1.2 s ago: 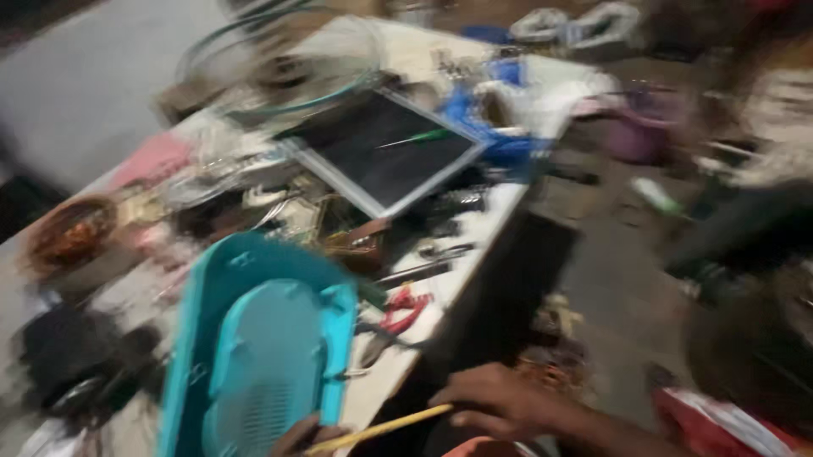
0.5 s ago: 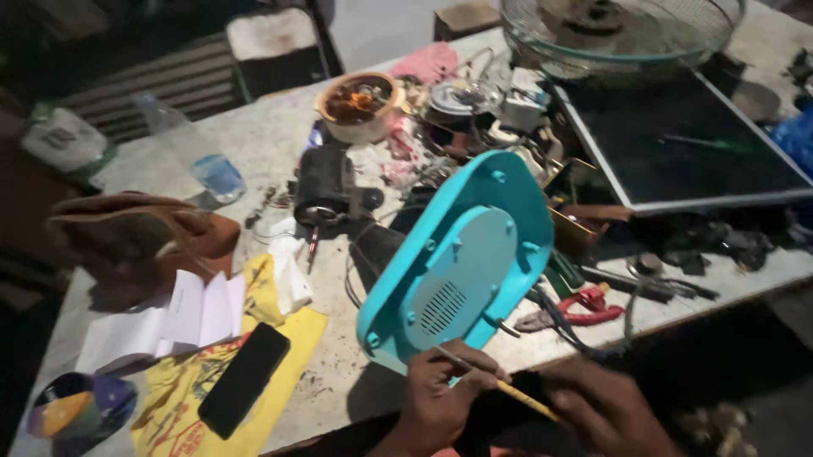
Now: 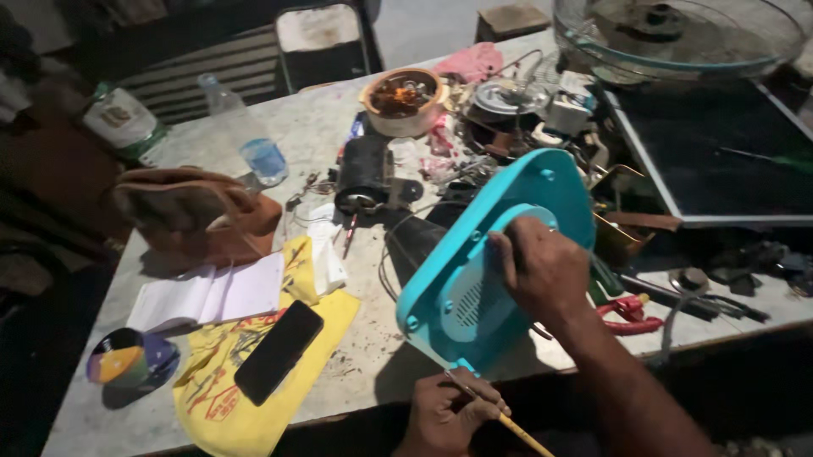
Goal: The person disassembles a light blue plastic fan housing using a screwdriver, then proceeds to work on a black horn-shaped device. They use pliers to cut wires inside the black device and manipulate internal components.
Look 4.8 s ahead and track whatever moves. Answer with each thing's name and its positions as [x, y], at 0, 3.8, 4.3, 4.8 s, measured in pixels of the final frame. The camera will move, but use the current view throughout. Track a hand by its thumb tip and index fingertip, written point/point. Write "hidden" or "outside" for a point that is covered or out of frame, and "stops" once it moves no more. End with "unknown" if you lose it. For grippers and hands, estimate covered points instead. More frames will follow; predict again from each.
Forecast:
right hand: [492, 235]/[512, 238] [496, 255]/[495, 235] [487, 252]/[498, 242] [507, 261]/[513, 243]

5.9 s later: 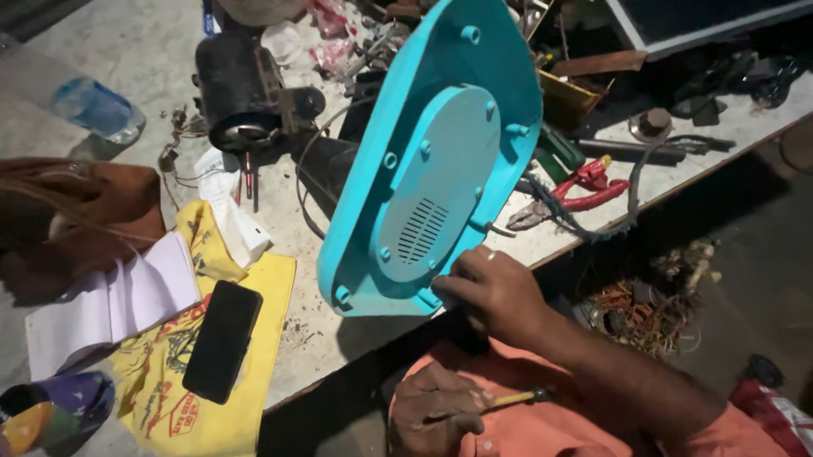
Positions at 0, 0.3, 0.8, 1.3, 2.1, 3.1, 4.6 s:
long screwdriver with yellow shaft and green handle: [502, 401] [488, 398] [514, 385] [502, 368] [435, 403] [451, 398] [656, 197]
left hand: [482, 418]/[476, 406] [467, 399]/[467, 395] [479, 380]/[478, 370] [457, 354]/[455, 340] [373, 416]/[359, 383] [401, 403]/[380, 373] [531, 129]/[513, 95]
right hand: [463, 303]/[444, 286] [470, 290]/[462, 280] [548, 308]/[538, 281] [517, 379]/[510, 383] [476, 452]/[450, 435] [524, 403]/[498, 386] [728, 270]/[749, 228]

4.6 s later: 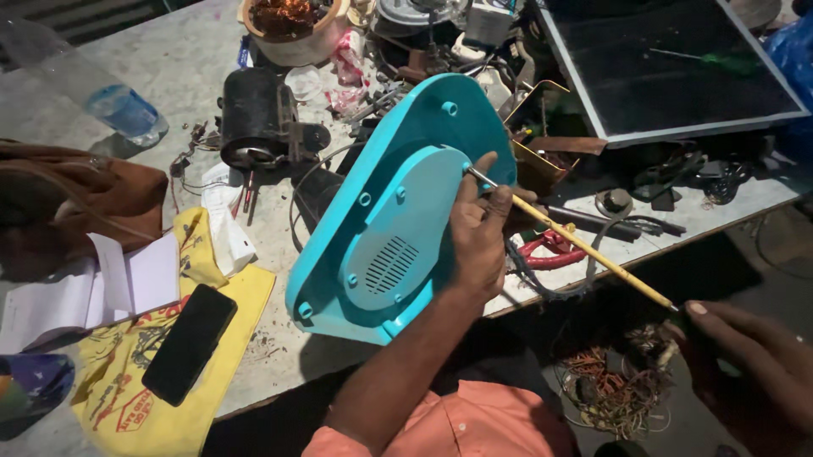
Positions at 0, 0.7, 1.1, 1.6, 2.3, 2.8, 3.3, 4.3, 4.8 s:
long screwdriver with yellow shaft and green handle: [610, 267] [621, 247] [615, 244] [612, 249] [601, 236] [622, 239] [637, 230] stops
left hand: [506, 190]/[496, 158] [269, 171]/[277, 114] [372, 150]/[403, 140] [383, 151]/[410, 163] [378, 140]/[415, 129] [388, 141]/[423, 128] [386, 141]/[423, 121] [389, 140]/[426, 107] [390, 139]/[427, 108]
right hand: [673, 345]/[688, 307] [698, 302]/[678, 268] [685, 286]/[671, 275] [693, 317]/[686, 271] [674, 307]/[672, 251] [690, 275]/[680, 272] [715, 262]/[717, 258] [709, 280]/[716, 266] [701, 286]/[710, 263]

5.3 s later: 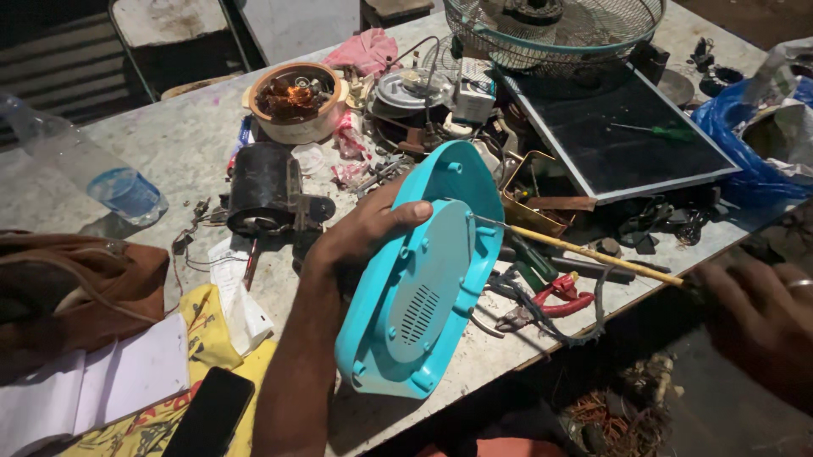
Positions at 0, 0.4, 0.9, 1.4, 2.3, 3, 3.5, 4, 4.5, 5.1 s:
long screwdriver with yellow shaft and green handle: [629, 267] [633, 274] [628, 255] [603, 246] [609, 255] [595, 252] [609, 262] [600, 258] [591, 251] [602, 256]
left hand: [422, 208]/[438, 175] [424, 210]/[442, 174] [427, 207]/[444, 174] [433, 206]/[447, 172] [415, 204]/[444, 201] [411, 194]/[428, 192] [395, 195]/[435, 207] [383, 197]/[426, 205] [390, 192]/[426, 201] [381, 195]/[428, 208]
right hand: [712, 315]/[708, 276] [704, 316]/[706, 302] [703, 304]/[688, 271] [661, 286]/[653, 262] [631, 279]/[631, 254] [615, 280]/[616, 246] [615, 278]/[608, 246] [595, 269]/[590, 253] [575, 262]/[570, 235] [571, 256]/[549, 225]

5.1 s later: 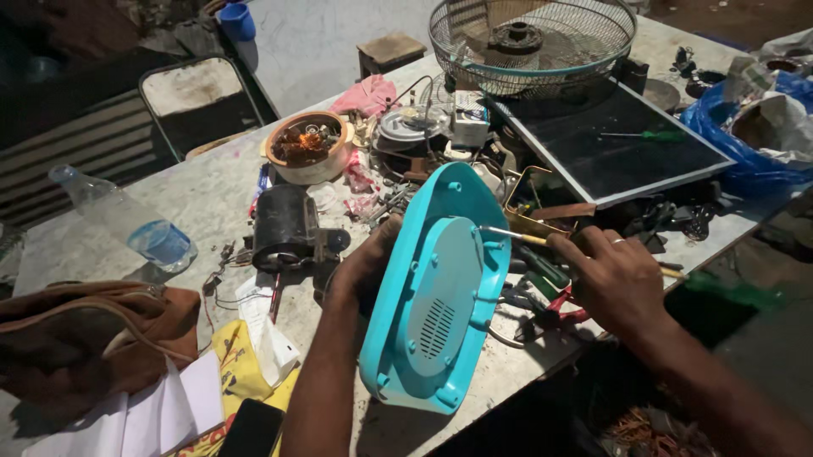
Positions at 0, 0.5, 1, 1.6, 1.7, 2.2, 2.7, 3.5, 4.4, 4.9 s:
long screwdriver with yellow shaft and green handle: [610, 258] [578, 252] [709, 231] [587, 277] [591, 305] [594, 356] [595, 358] [635, 349] [629, 352] [619, 345]
left hand: [391, 220]/[437, 230] [396, 222]/[431, 228] [389, 221]/[429, 224] [385, 223]/[428, 234] [385, 223]/[428, 237] [385, 222]/[429, 233] [385, 222]/[424, 238] [386, 224]/[419, 236] [383, 223]/[418, 242] [380, 225]/[417, 245]
right hand: [580, 262]/[554, 234] [570, 248]/[567, 238] [704, 228]/[683, 224] [606, 324]/[604, 298] [619, 360]/[617, 327] [645, 400]/[631, 362] [645, 399]/[630, 363] [716, 372]/[704, 361] [695, 373]/[711, 408] [712, 406]/[679, 352]

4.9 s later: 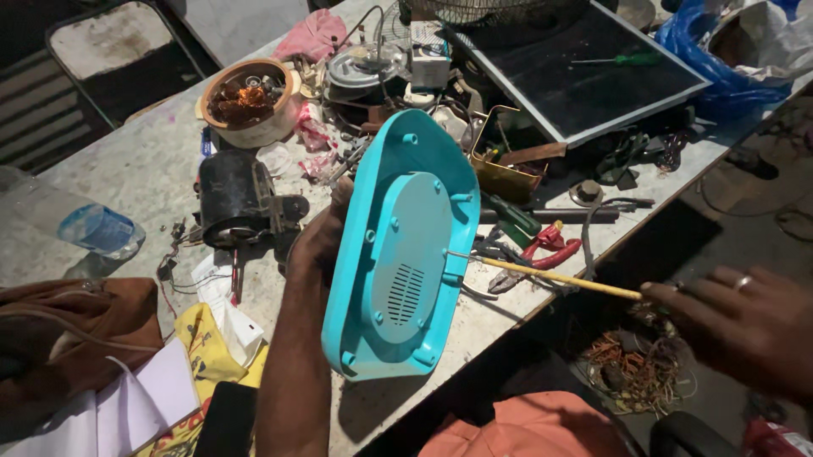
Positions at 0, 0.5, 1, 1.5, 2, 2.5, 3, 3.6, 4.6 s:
long screwdriver with yellow shaft and green handle: [592, 284] [597, 291] [597, 287] [600, 285] [597, 289] [599, 273] [586, 271] stops
right hand: [679, 334]/[649, 286] [663, 322]/[663, 316] [667, 293]/[674, 302] [680, 326]/[659, 282] [671, 319]/[670, 313] [667, 303]/[670, 282] [649, 309]/[634, 270] [607, 284]/[604, 259] [567, 277]/[556, 256]

